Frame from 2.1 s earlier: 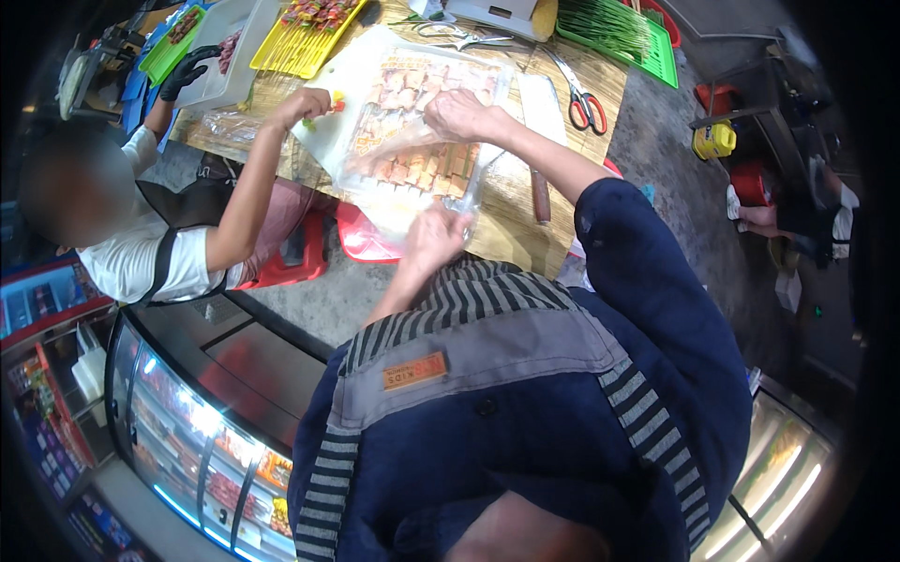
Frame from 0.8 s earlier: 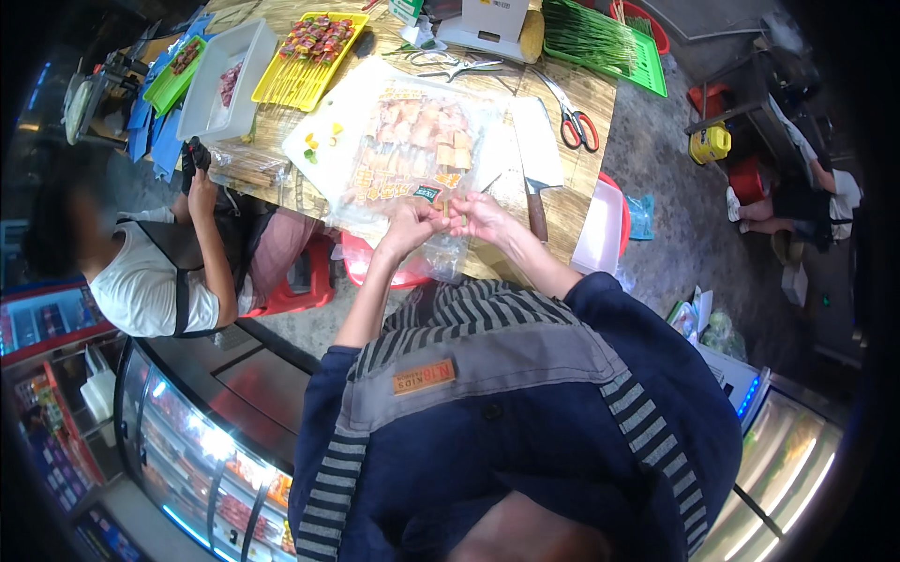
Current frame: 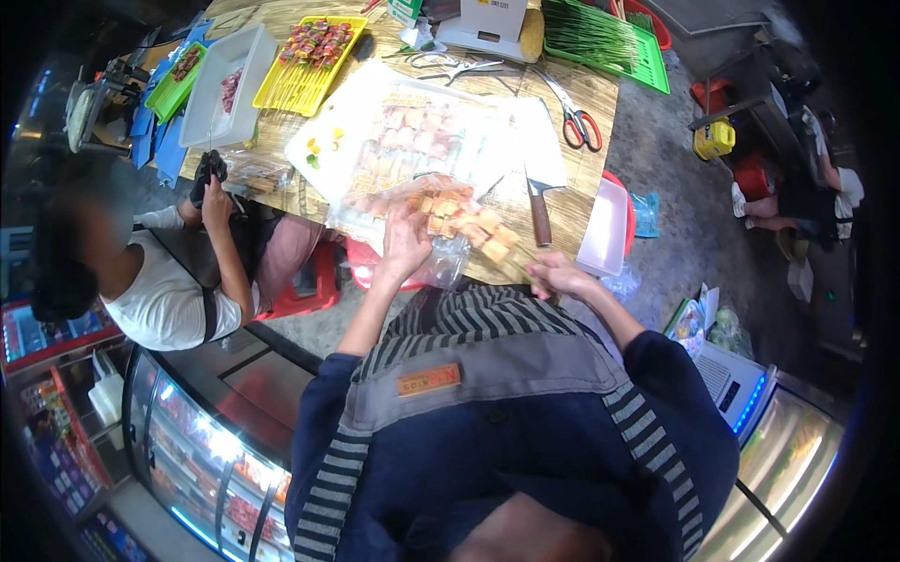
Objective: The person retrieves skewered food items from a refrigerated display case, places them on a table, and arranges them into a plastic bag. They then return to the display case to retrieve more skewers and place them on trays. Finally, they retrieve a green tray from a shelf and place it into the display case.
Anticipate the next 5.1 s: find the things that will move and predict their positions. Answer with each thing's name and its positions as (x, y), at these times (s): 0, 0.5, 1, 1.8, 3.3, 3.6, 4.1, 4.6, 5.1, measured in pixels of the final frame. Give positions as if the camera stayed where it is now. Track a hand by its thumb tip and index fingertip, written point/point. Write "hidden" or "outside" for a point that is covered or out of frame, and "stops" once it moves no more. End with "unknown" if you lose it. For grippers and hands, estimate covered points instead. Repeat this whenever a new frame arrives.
clear plastic skewer bag: (415, 160) (416, 163) (414, 163) (403, 169) stops
bunch of pink meat skewers: (472, 228) (523, 207) (517, 187) (464, 124) (469, 122) (467, 123) (484, 131) (443, 119) (446, 130)
left hand: (421, 226)/(424, 219) (433, 196)/(425, 198) (468, 209)/(452, 203) (486, 178)/(482, 193) (417, 205)/(417, 203) (371, 277)/(380, 261) (440, 188)/(445, 180) (439, 174)/(435, 166) (465, 161)/(473, 172)
right hand: (530, 267)/(529, 275) (553, 260)/(549, 270) (541, 242)/(537, 254) (474, 174)/(477, 181) (478, 172)/(486, 173) (480, 173)/(490, 175) (501, 190)/(511, 195) (465, 158)/(472, 169) (469, 167)/(473, 177)

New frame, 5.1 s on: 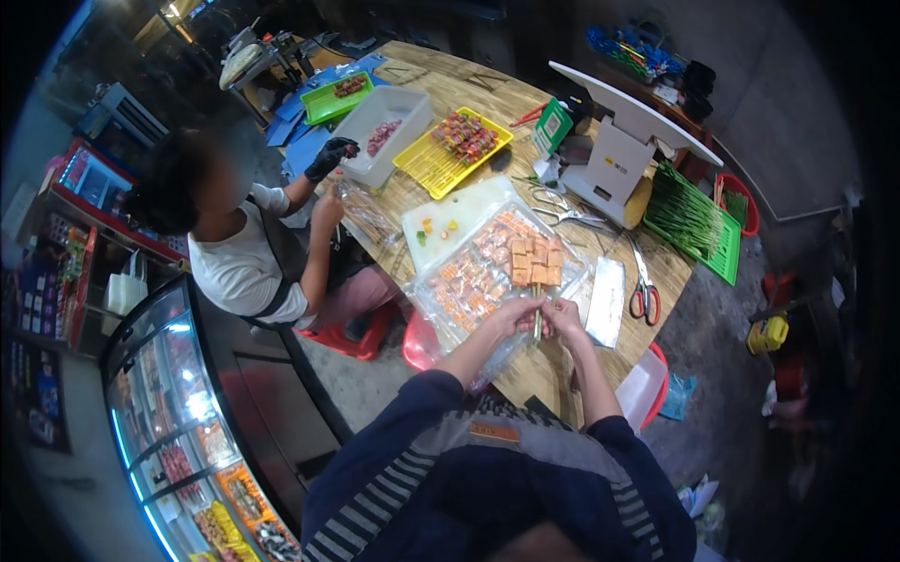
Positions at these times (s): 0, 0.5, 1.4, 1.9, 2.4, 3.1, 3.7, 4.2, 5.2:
bunch of pink meat skewers: (539, 263) (541, 255) (526, 281) (523, 308) (538, 296) (550, 273) (518, 269) stops
left hand: (543, 295)/(544, 307) (525, 298)/(533, 307) (502, 265)/(520, 270) (499, 270)/(524, 294) (536, 290)/(542, 294) (523, 285)/(516, 271) (499, 262)/(508, 264) (489, 253)/(517, 263) (487, 252)/(515, 268)
right hand: (544, 301)/(543, 311) (555, 271)/(555, 283) (520, 303)/(526, 305) (521, 313)/(517, 310) (534, 310)/(534, 301) (554, 291)/(556, 281) (521, 272)/(522, 272) (522, 266)/(517, 268) (508, 283)/(508, 259)

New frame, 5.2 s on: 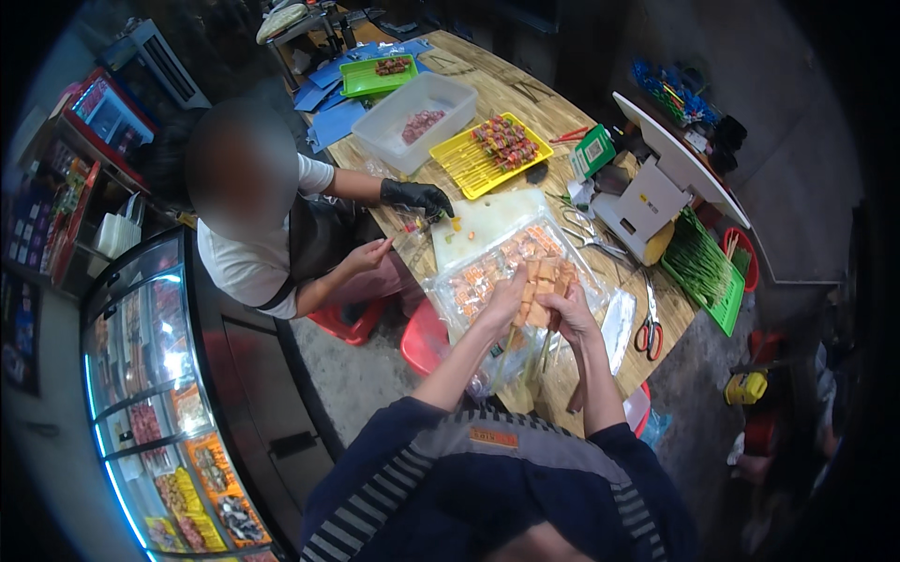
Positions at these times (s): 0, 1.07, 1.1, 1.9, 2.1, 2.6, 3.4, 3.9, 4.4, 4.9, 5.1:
bunch of pink meat skewers: (546, 289) (547, 290) (547, 290) (542, 304) (540, 303) (554, 296) (469, 385) (422, 429) (338, 524) outside outside
left hand: (521, 264)/(543, 284) (535, 312)/(552, 339) (535, 313)/(551, 340) (530, 345)/(533, 346) (529, 341)/(533, 345) (542, 329)/(546, 327) (486, 410)/(489, 396) (451, 452)/(458, 434) (389, 531)/(384, 512) outside outside
right hand: (539, 299)/(540, 274) (542, 285)/(541, 282) (542, 287)/(541, 284) (530, 333)/(531, 345) (533, 332)/(530, 340) (548, 331)/(545, 337) (492, 423)/(496, 419) (457, 458)/(460, 460) (415, 524)/(421, 529) outside outside

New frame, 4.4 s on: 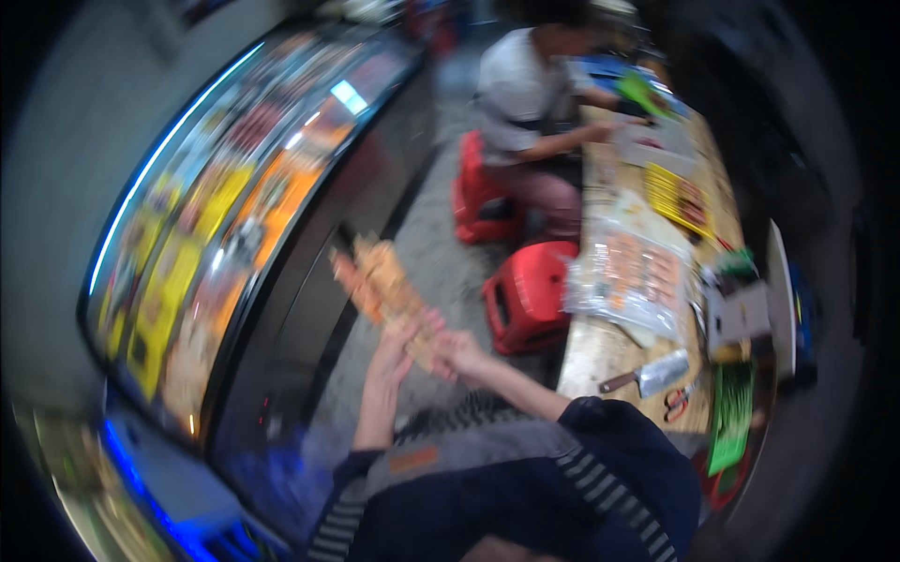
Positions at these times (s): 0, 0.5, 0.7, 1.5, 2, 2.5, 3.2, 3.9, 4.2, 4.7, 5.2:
bunch of pink meat skewers: (377, 281) (224, 371) (213, 384) (154, 469) (136, 454) (123, 422) (124, 392) (142, 371) (144, 349) (153, 331) (151, 338)
black-framed sliding glass door: (162, 323) (162, 323) (162, 323) (162, 323) (153, 319) (142, 316) (176, 225) (182, 203) stops
left hand: (413, 324)/(420, 310) (266, 384)/(270, 372) (248, 389)/(252, 378) (174, 462)/(173, 459) (152, 453)/(154, 451) (138, 422)/(140, 419) (140, 397)/(142, 395) (153, 379)/(157, 378) (159, 359)/(162, 357) (165, 336)/(169, 335) (162, 341)/(164, 339)
right hand: (429, 346)/(428, 355) (285, 388)/(286, 399) (259, 390)/(263, 400) (163, 399)/(171, 397) (122, 381)/(120, 377) (123, 380)/(122, 378) (146, 278)/(145, 275) (172, 321)/(184, 313) (175, 321)/(183, 315) (166, 327)/(174, 330) (163, 333)/(167, 336)

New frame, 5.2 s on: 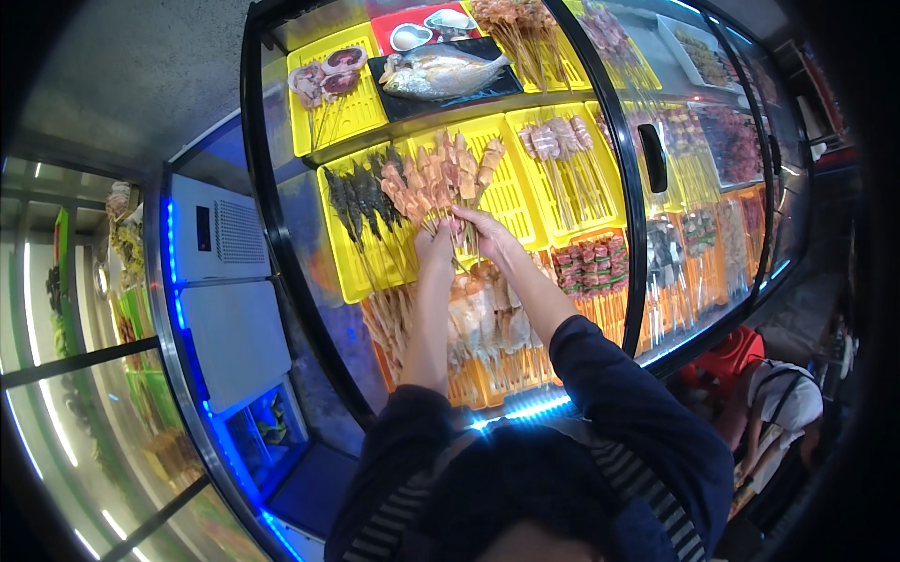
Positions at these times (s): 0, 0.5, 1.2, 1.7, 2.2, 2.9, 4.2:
bunch of pink meat skewers: (419, 187) (378, 219) (464, 168) stops
bunch of pink meat skewers: (464, 166) (460, 167) (572, 173) (564, 182) (570, 186) (563, 185) (568, 207)
left hand: (445, 220)/(451, 220) (414, 258)/(421, 257) (492, 209)/(493, 206) (478, 197)/(482, 204) (489, 205)/(484, 200) (460, 209)/(449, 202) (460, 219)/(450, 202)
right hand: (455, 207)/(451, 213) (453, 198)/(444, 206) (553, 245)/(560, 254) (549, 256)/(554, 254) (554, 257)/(557, 255) (548, 258)/(554, 258) (549, 276)/(554, 276)

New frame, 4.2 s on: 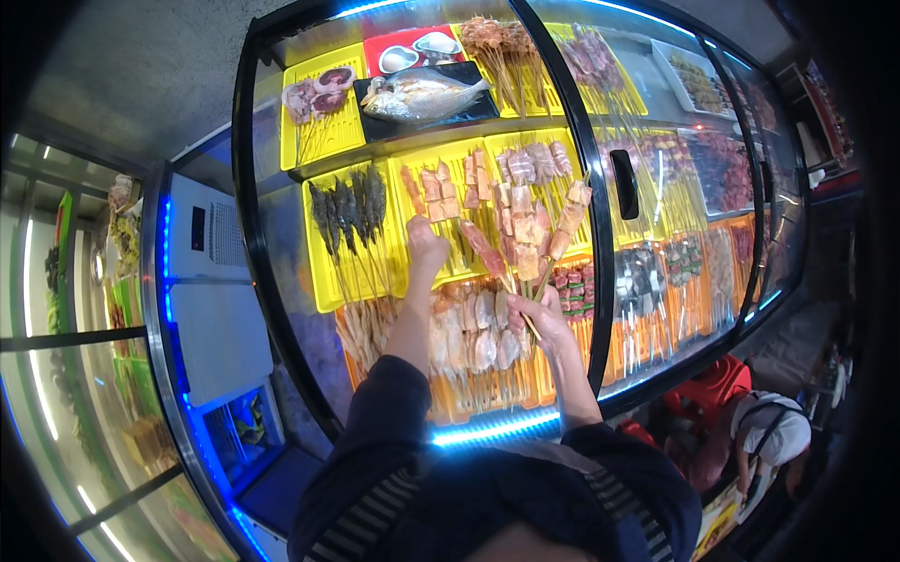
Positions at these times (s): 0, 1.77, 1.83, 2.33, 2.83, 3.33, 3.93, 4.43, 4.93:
bunch of pink meat skewers: (526, 232) (520, 211) (516, 208) (457, 190) (445, 182) stops
left hand: (435, 239)/(426, 223) (473, 225)/(466, 212) (469, 227)/(462, 220) (434, 228)/(441, 232) (428, 236)/(414, 214) (446, 223)/(441, 219) (477, 223)/(462, 210) (445, 237)/(436, 229) (445, 236)/(430, 225)
right hand: (510, 299)/(516, 299) (507, 282)/(512, 281) (500, 274)/(505, 274) (452, 251)/(451, 249) (442, 236)/(444, 234) (457, 228)/(465, 231) (487, 230)/(484, 243) (485, 235)/(495, 240) (473, 230)/(476, 233)

